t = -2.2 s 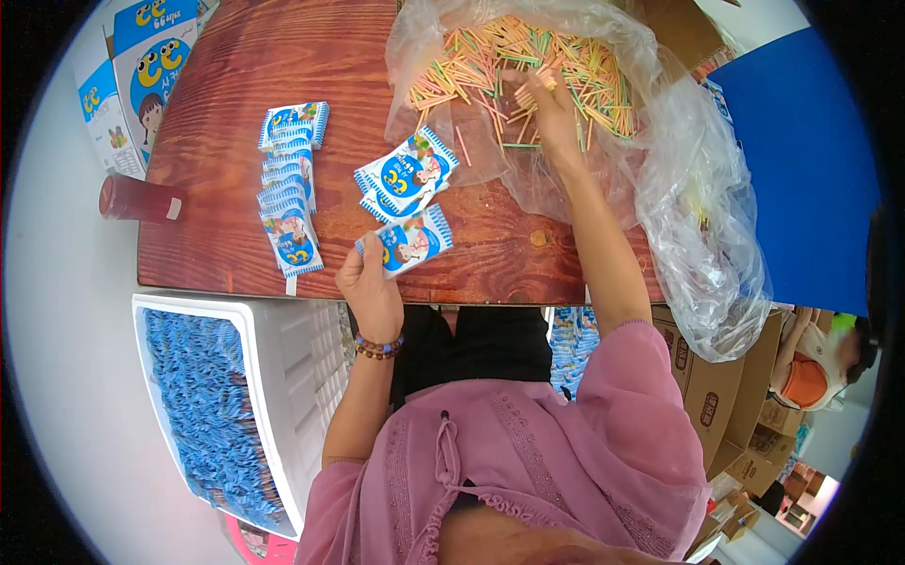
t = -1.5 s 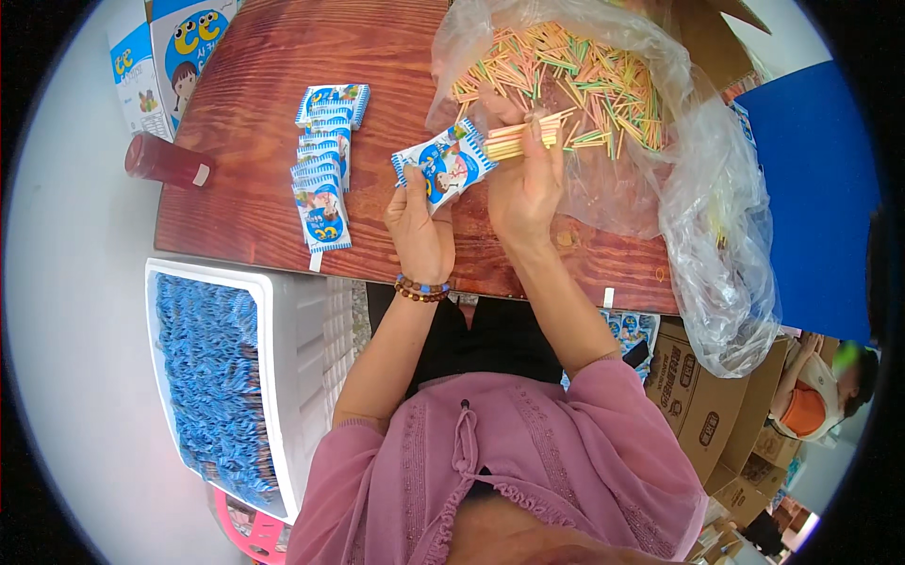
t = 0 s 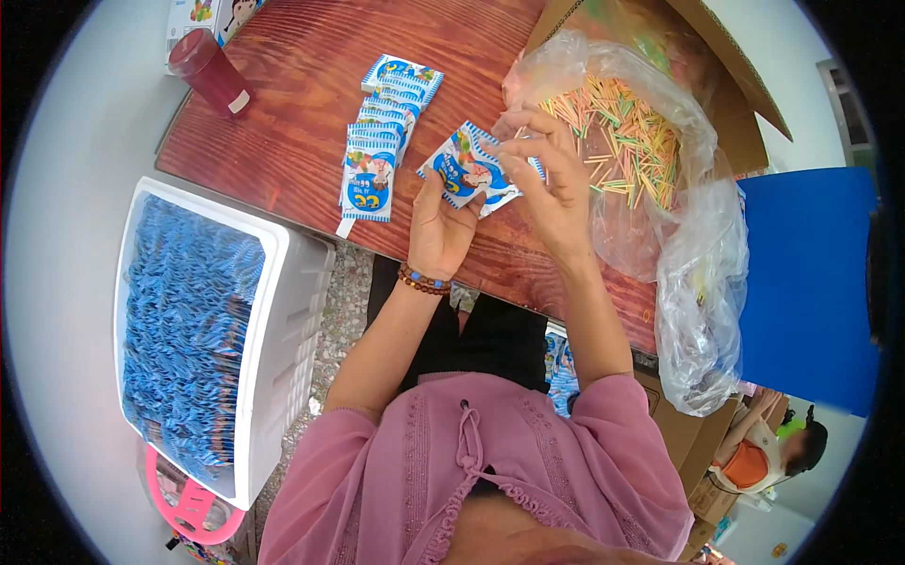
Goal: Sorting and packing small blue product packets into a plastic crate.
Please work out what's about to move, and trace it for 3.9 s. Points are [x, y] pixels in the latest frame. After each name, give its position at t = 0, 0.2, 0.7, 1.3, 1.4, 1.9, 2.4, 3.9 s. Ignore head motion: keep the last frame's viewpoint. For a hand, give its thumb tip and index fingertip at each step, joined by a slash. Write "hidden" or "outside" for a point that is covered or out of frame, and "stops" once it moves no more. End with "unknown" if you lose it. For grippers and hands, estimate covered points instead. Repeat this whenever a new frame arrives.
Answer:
blue and white candy packet: [465, 165] [467, 172] [466, 171] [450, 173] [440, 177] [376, 168] [372, 155] hidden
stack of filled blue packets: [378, 153] [378, 153] [378, 153] [378, 153] [378, 153] [378, 153] [379, 129] [352, 174]
single pink candy stick: hidden hidden hidden [500, 203] [494, 208] [411, 203] hidden hidden
left hand: [431, 170]/[452, 154] [436, 170]/[450, 156] [442, 175]/[450, 159] [443, 184]/[437, 168] [432, 188]/[432, 175] [404, 190]/[338, 148] [403, 174]/[337, 129] [391, 185]/[308, 163]
right hand: [529, 143]/[511, 128] [513, 148]/[506, 139] [508, 136]/[509, 131] [472, 164]/[468, 169] [461, 170]/[459, 180] [393, 172]/[398, 181] [540, 127]/[537, 121] [352, 208]/[357, 142]

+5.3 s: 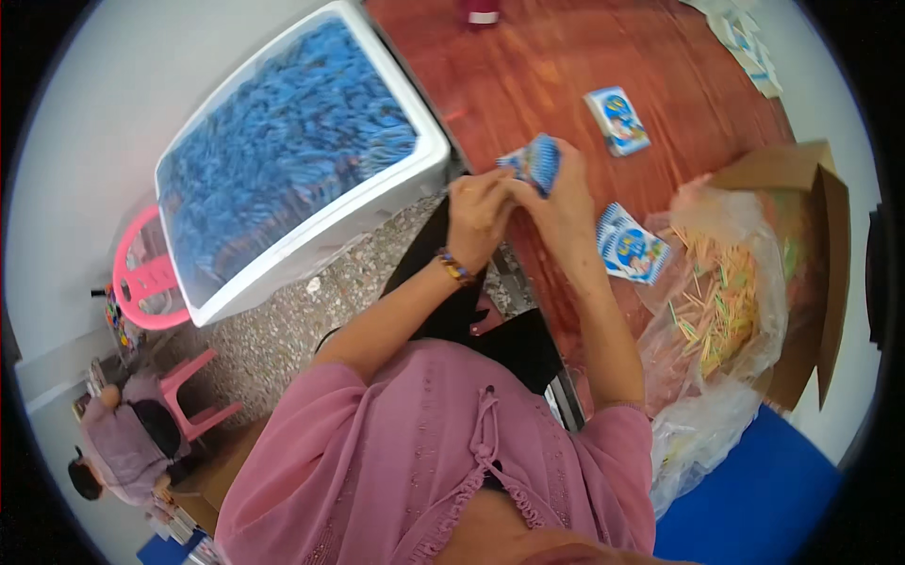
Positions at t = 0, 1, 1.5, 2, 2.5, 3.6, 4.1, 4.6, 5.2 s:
stack of filled blue packets: [533, 164] [353, 162] [354, 170] [360, 169] [368, 173] hidden hidden hidden hidden
blue and white candy packet: [635, 251] [635, 251] [635, 251] [635, 251] [635, 251] [635, 251] [621, 225] [632, 195] [659, 279]
left hand: [514, 203]/[516, 179] [328, 180]/[333, 174] [346, 199]/[350, 195] [333, 182]/[332, 178] [358, 187]/[362, 167] [561, 240]/[568, 217] [600, 210]/[593, 194] [610, 182]/[607, 175] [649, 262]/[652, 254]
right hand: [527, 178]/[556, 143] [339, 148]/[375, 123] [359, 175]/[368, 152] [388, 151]/[394, 136] [383, 163]/[387, 159] [604, 296]/[598, 300] [574, 274]/[573, 263] [581, 277]/[580, 262] [666, 295]/[660, 293]

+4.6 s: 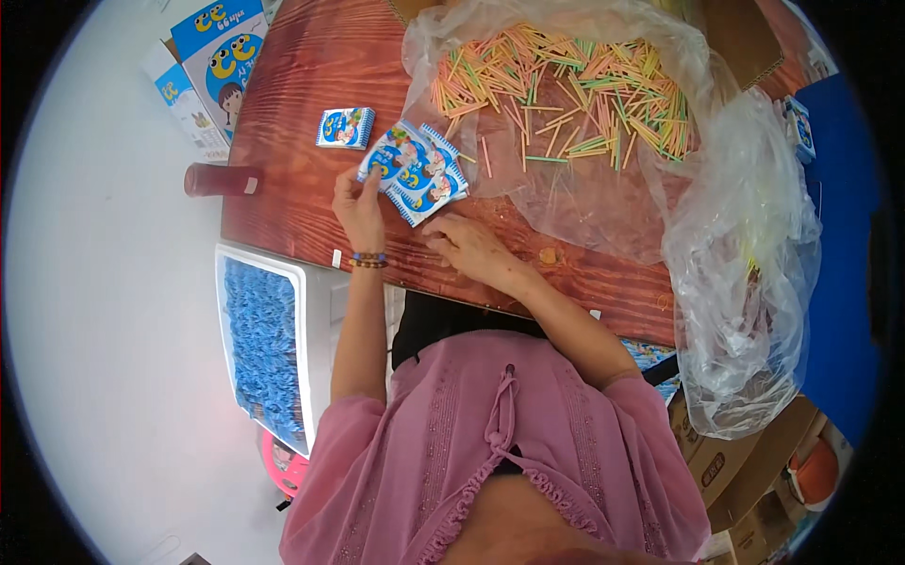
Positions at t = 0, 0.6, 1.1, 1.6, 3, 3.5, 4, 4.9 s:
blue and white candy packet: [392, 157] [440, 186] [452, 197] [458, 203] [467, 200] [465, 204] [467, 210] [455, 199]
left hand: [378, 169]/[374, 167] [422, 187]/[422, 177] [421, 187]/[433, 187] [441, 202]/[445, 191] [437, 187]/[454, 180] [434, 189]/[452, 185] [437, 190]/[457, 186] [427, 192]/[435, 178]
right hand: [435, 241]/[432, 230] [482, 175]/[481, 179] [480, 202]/[477, 188] [492, 199]/[486, 188] [483, 223]/[465, 203] [478, 229]/[466, 206] [476, 230]/[463, 207] [479, 227]/[475, 210]

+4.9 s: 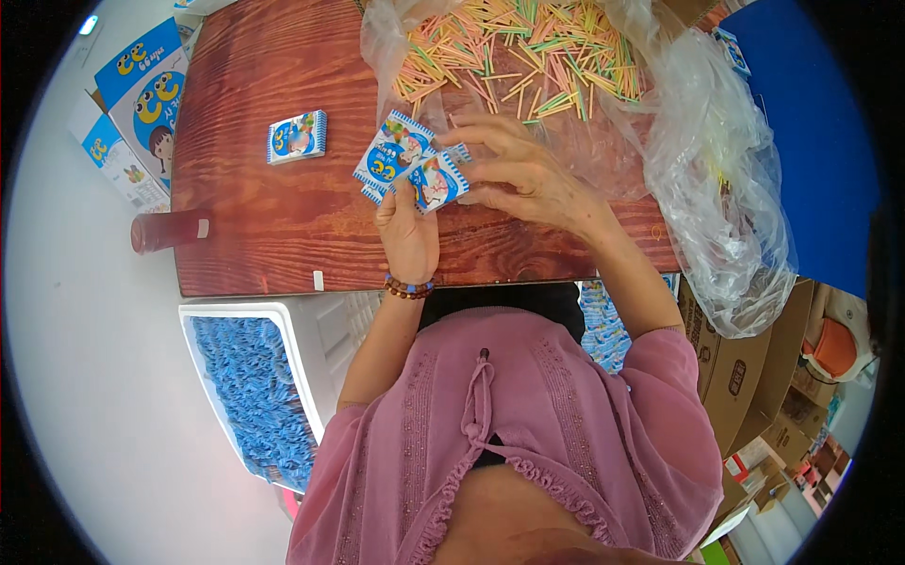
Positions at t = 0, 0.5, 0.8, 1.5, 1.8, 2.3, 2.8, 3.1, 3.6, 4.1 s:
blue and white candy packet: [437, 181] [422, 200] [411, 231] [416, 233] [404, 229] [409, 225] [410, 226] [415, 224] [423, 161] [465, 136]
bunch of candy sticks: hidden hidden hidden hidden hidden [502, 14] [529, 31] [517, 57] [532, 66] [537, 95]
left hand: [403, 182]/[409, 166] [383, 204]/[397, 190] [379, 233]/[390, 230] [375, 234]/[390, 226] [374, 232]/[383, 223] [371, 230]/[383, 219] [375, 228]/[387, 218] [378, 225]/[392, 215] [385, 173]/[408, 169] [425, 137]/[448, 145]
right hand: [476, 200]/[468, 183] [522, 89]/[517, 80] [516, 16]/[520, 6] [495, 14]/[498, 10] [501, 14]/[501, 7] [502, 18]/[507, 15] [524, 41]/[516, 40] [509, 64]/[505, 60] [525, 64]/[517, 67] [562, 82]/[539, 65]

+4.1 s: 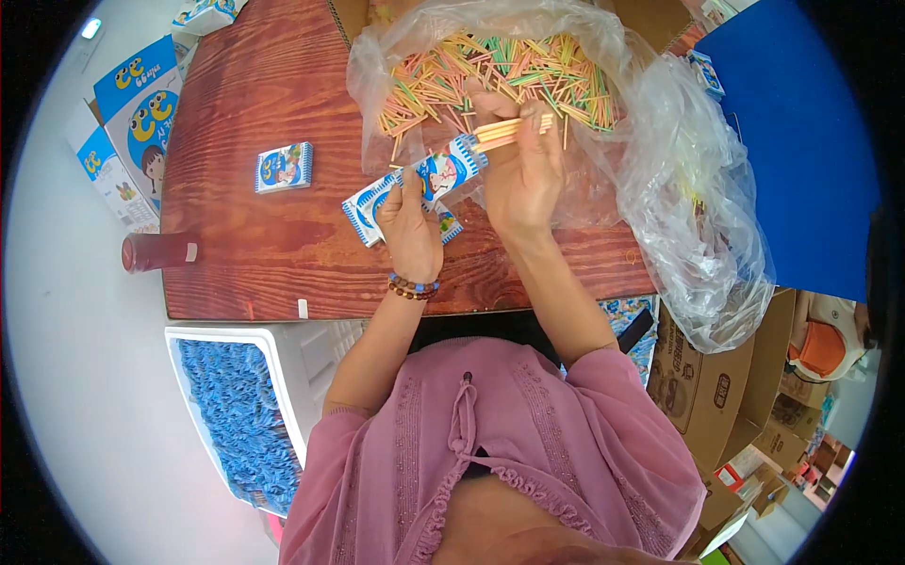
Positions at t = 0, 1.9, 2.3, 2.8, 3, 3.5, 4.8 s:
blue and white candy packet: [443, 171] [407, 183] [409, 183] [408, 182] [408, 184] [399, 162] [284, 194]
small bunch of candy sticks: hidden hidden [492, 122] [457, 127] [443, 139] hidden hidden
left hand: [405, 172]/[427, 180] [370, 197]/[385, 193] [373, 197]/[388, 193] [379, 193]/[395, 186] [378, 191]/[396, 185] [380, 184]/[395, 163] [298, 212]/[279, 203]
right hand: [532, 118]/[511, 103] [510, 119]/[514, 118] [504, 132]/[507, 123] [461, 130]/[458, 124] [445, 150]/[439, 136] [431, 159]/[419, 143] [325, 168]/[331, 167]

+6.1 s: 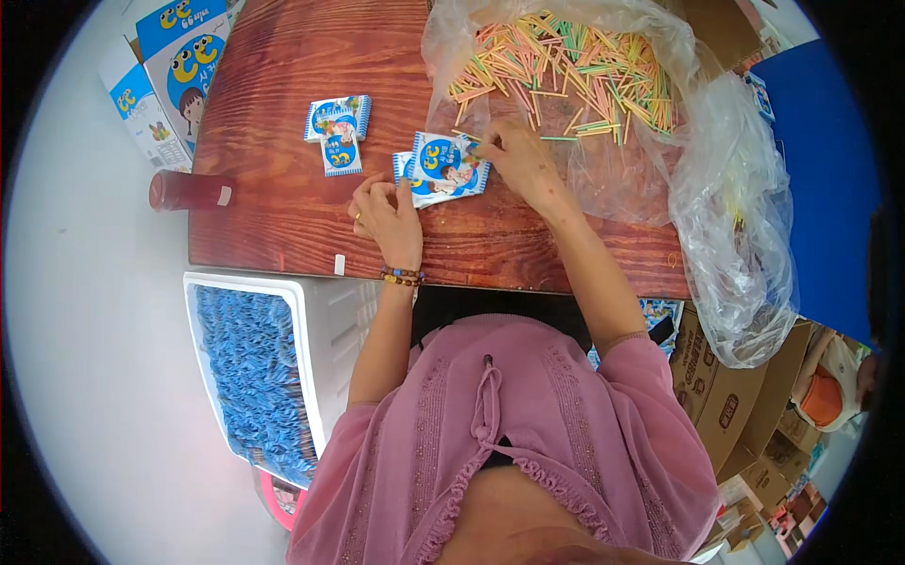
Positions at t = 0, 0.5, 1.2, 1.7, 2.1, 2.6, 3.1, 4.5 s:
blue and white candy packet: [450, 165] [471, 174] [471, 175] [476, 176] [481, 179] [480, 184] [482, 185] [484, 251]
left hand: [408, 182]/[397, 193] [449, 166]/[443, 152] [450, 171]/[453, 164] [462, 173]/[461, 164] [447, 167]/[455, 161] [455, 168]/[468, 161] [456, 167]/[468, 159] [458, 238]/[460, 242]
right hand: [478, 148]/[497, 145] [504, 149]/[503, 144] [501, 174]/[492, 166] [504, 169]/[498, 165] [523, 157]/[514, 161] [521, 196]/[509, 182] [508, 205]/[488, 189] [567, 30]/[576, 25]

